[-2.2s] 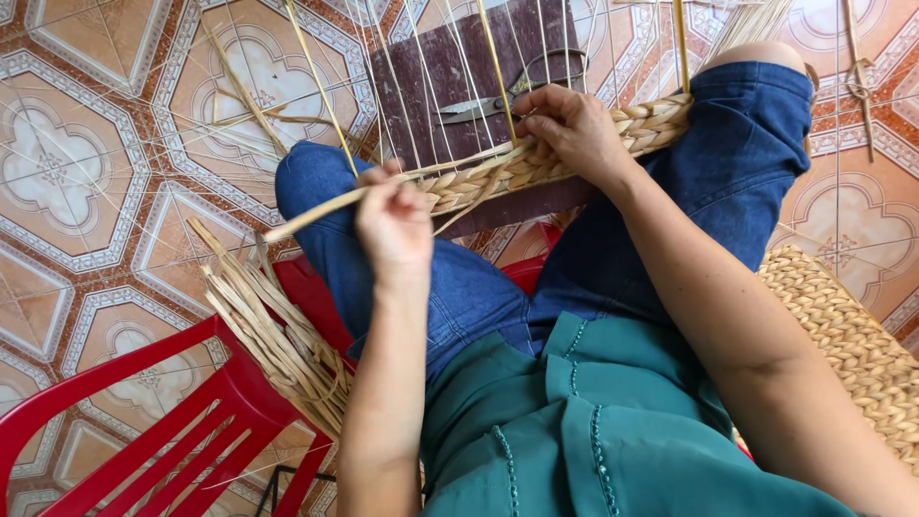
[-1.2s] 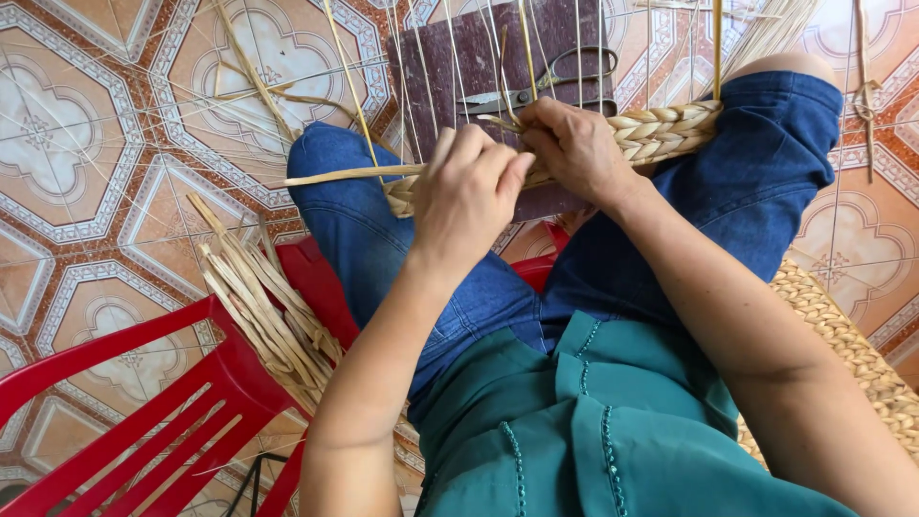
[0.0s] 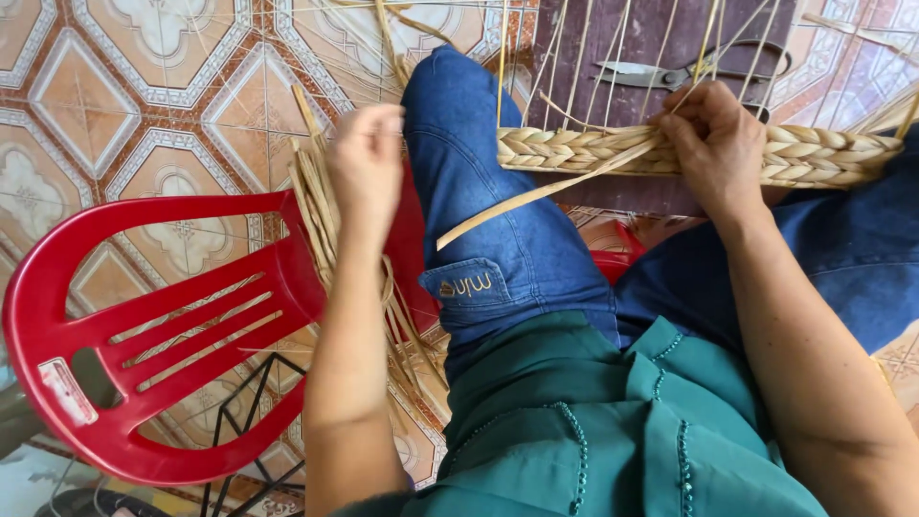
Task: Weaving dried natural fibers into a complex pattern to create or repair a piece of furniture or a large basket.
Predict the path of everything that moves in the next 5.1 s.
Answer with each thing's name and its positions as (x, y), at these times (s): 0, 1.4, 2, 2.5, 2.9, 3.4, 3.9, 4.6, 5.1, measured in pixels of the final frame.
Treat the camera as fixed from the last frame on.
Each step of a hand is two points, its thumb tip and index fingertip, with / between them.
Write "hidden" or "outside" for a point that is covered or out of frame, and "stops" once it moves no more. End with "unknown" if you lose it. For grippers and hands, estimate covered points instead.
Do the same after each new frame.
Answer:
short dried fiber strand: (543, 191) (541, 180) (524, 194) (526, 196) (508, 200) (560, 87) (607, 19) (510, 116) (499, 114)
long tapered dried fiber strand: hidden (156, 258) (444, 187) (440, 171) (416, 167) (429, 168) (415, 189) (417, 226) (381, 113)
left hand: (396, 121)/(396, 116) (172, 145)/(165, 130) (657, 130)/(667, 109) (649, 140)/(642, 135) (629, 192)/(631, 105) (634, 109)/(624, 88) (627, 85)/(631, 95) (593, 131)/(579, 119) (591, 125)/(600, 116)
right hand: (667, 114)/(675, 107) (682, 105)/(695, 92) (688, 145)/(696, 136) (677, 154)/(684, 148) (660, 87)/(669, 89) (651, 130)/(659, 116) (659, 111)/(662, 104) (643, 107)/(647, 106) (674, 85)/(668, 80)

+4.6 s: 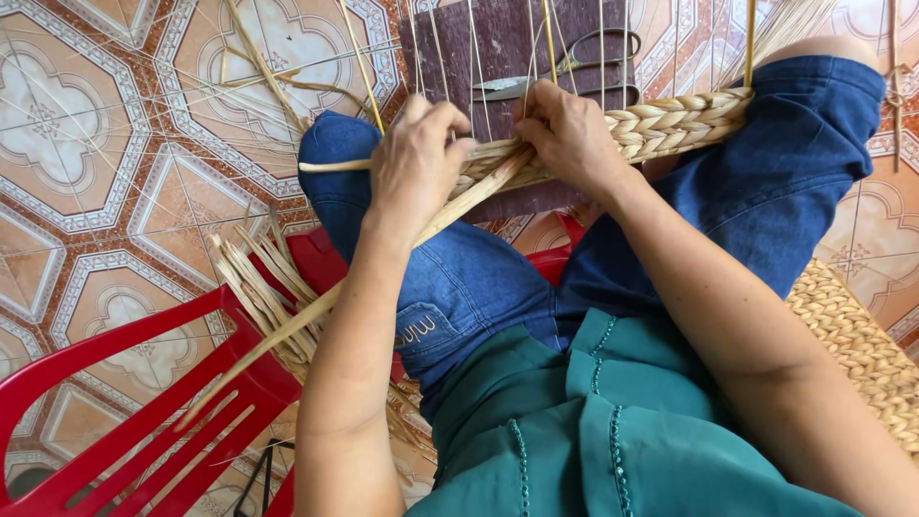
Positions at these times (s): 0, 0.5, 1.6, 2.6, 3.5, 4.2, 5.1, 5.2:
short dried fiber strand: (402, 161) (395, 158) hidden (402, 96) (401, 161) (446, 161) (404, 149) (401, 150)
long tapered dried fiber strand: (345, 287) (280, 190) (313, 189) (296, 202) (320, 256) (295, 204) (376, 65) (282, 94)
left hand: (482, 153)/(467, 146) (484, 145)/(489, 134) (500, 140)/(487, 101) (465, 144)/(447, 127) (430, 163)/(421, 161) (444, 175)/(433, 162) (436, 114)/(454, 135) (456, 130)/(461, 137)
right hand: (520, 120)/(524, 118) (535, 97)/(529, 93) (505, 144)/(501, 135) (479, 140)/(478, 132) (476, 134)/(483, 127) (457, 157)/(452, 139) (474, 125)/(472, 123) (472, 127)/(472, 133)

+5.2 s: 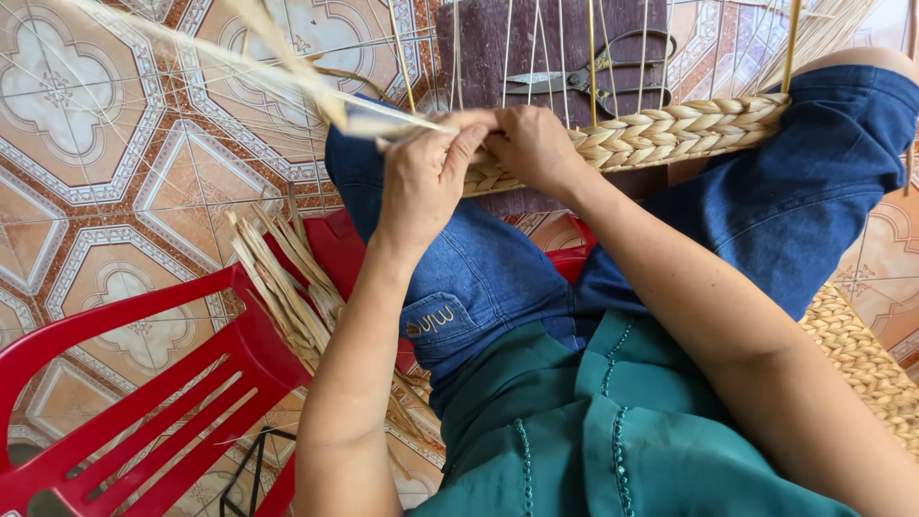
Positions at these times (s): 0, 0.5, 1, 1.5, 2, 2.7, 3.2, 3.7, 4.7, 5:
short dried fiber strand: (424, 144) (426, 132) (429, 119) (457, 84) (435, 168) (419, 159) (421, 155) (420, 162) (409, 156) (401, 153)
long tapered dried fiber strand: (309, 79) (313, 263) (275, 231) (324, 270) (328, 308) (373, 242) (358, 259) (356, 263) (288, 270) (315, 272)
long flat dried fiber strand: hidden hidden hidden hidden hidden (289, 290) (160, 250) hidden hidden hidden
left hand: (486, 125)/(488, 132) (474, 183)/(450, 147) (446, 124)/(421, 111) (461, 130)/(460, 139) (423, 163)/(414, 163) (260, 215)/(258, 221) (56, 222)/(51, 224) unknown
right hand: (492, 126)/(492, 132) (486, 129)/(487, 118) (464, 149)/(471, 143) (477, 133)/(477, 130) (464, 141)/(469, 136) (490, 143)/(476, 135) (490, 144)/(476, 136) (482, 130)/(474, 113) (484, 169)/(491, 160) (470, 123)/(480, 117)

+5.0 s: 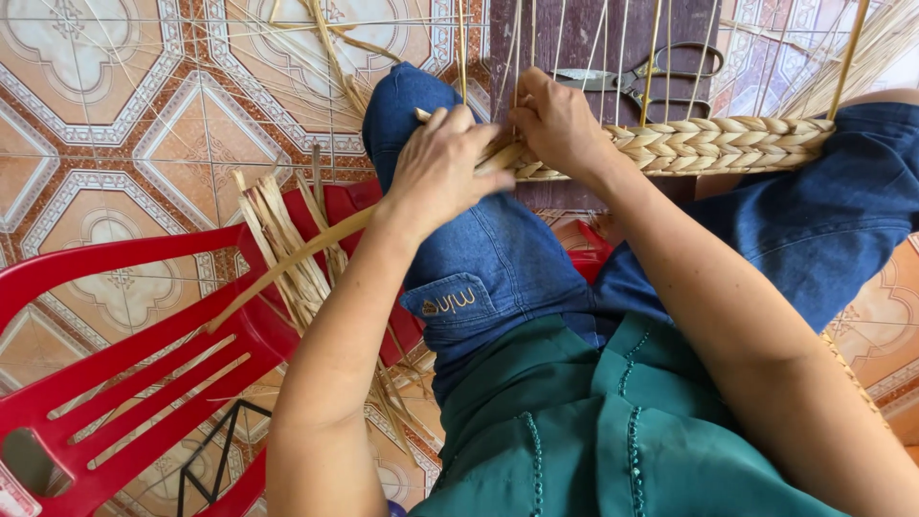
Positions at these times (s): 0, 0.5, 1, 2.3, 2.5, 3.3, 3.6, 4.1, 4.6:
wire basket frame with woven band: (649, 149) (645, 151) (651, 151) (636, 154) (630, 154) (622, 157) (625, 158) (631, 165) (626, 157)
long tapered dried fiber strand: (337, 233) (314, 253) (334, 255) (336, 265) (319, 276) (379, 146) (435, 100) (436, 190) (438, 184)
long flat dried fiber strand: hidden (265, 167) (477, 57) (342, 172) (334, 134) (287, 168) (365, 49) (426, 37) (454, 16)
left hand: (501, 172)/(490, 137) (466, 148)/(462, 138) (480, 109)/(491, 116) (455, 154)/(432, 140) (473, 191)/(460, 142) (420, 147)/(397, 138) (446, 183)/(424, 167) (432, 143)/(445, 125) (427, 125)/(436, 123)
right hand: (514, 107)/(525, 102) (487, 145)/(488, 129) (506, 120)/(511, 115) (483, 127)/(482, 124) (479, 127)/(480, 119) (443, 144)/(449, 135) (450, 127)/(462, 116) (458, 117)/(472, 113) (454, 130)/(446, 125)

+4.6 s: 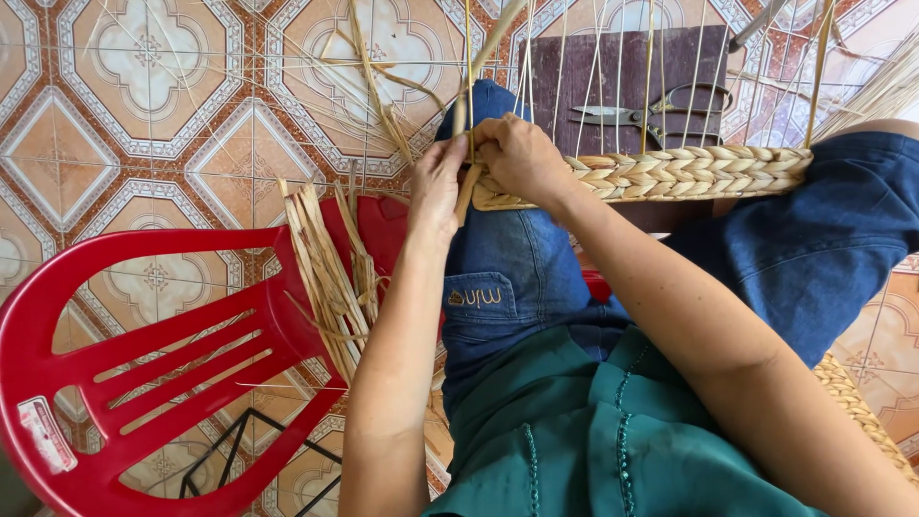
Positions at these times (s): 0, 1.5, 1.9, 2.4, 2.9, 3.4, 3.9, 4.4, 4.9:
wire basket frame with woven band: (642, 175) (637, 183) (633, 182) (637, 181) (621, 188) (632, 198) (639, 190) (635, 192) (644, 192)
long tapered dried fiber strand: (465, 194) (406, 175) (420, 174) hidden hidden hidden hidden hidden hidden
long flat dried fiber strand: (491, 46) (374, 137) (346, 92) (331, 16) (372, 95) (405, 82) (411, 50) (430, 40) (457, 36)
left hand: (460, 139)/(468, 139) (451, 182)/(452, 178) (442, 174)/(441, 171) (454, 166)/(458, 155) (468, 165)/(476, 157) (484, 171)/(494, 167) (491, 161)/(500, 158) (490, 164)/(501, 163) (496, 164)/(507, 165)
right hand: (484, 144)/(477, 140) (446, 151)/(469, 145) (434, 144)/(455, 143) (457, 155)/(462, 147) (504, 142)/(508, 114) (506, 145)/(502, 126) (531, 145)/(534, 113) (513, 133)/(525, 104) (512, 140)/(509, 115)

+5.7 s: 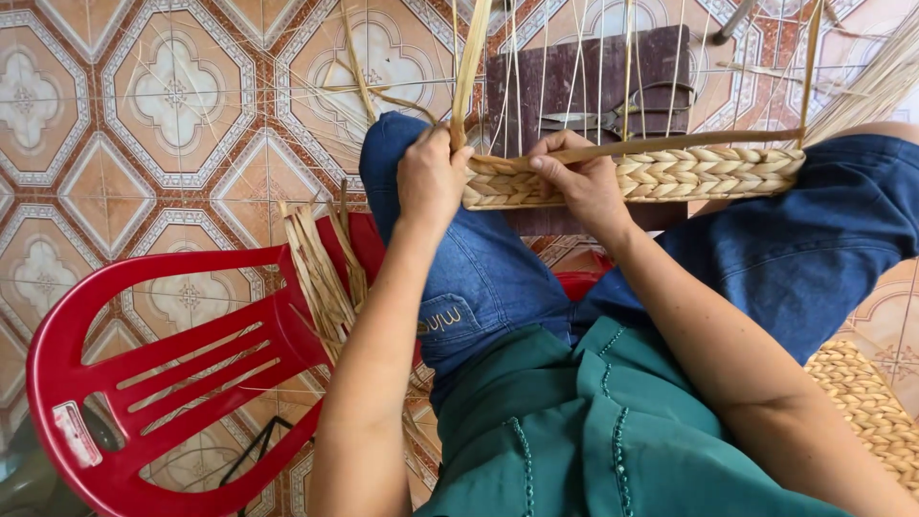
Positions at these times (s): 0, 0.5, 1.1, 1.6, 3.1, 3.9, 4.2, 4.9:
wire basket frame with woven band: (632, 175) (629, 176) (618, 178) (614, 180) (621, 203) (633, 194) stops
long flat dried fiber strand: (470, 65) (520, 83) (521, 75) (529, 64) (536, 89) (532, 90) (529, 83) (541, 82)
left hand: (463, 149)/(452, 145) (465, 153)/(472, 140) (473, 146)/(477, 134) (469, 146)/(474, 136) (475, 161)/(487, 151) (478, 160)/(485, 151) (476, 162)/(479, 150) (483, 151)/(487, 150)
right hand: (534, 163)/(534, 159) (536, 139)/(538, 141) (523, 204)/(526, 160) (513, 208)/(521, 164) (791, 148)/(795, 123) (514, 192)/(516, 188) (501, 146)/(501, 148) (522, 122)/(514, 126)

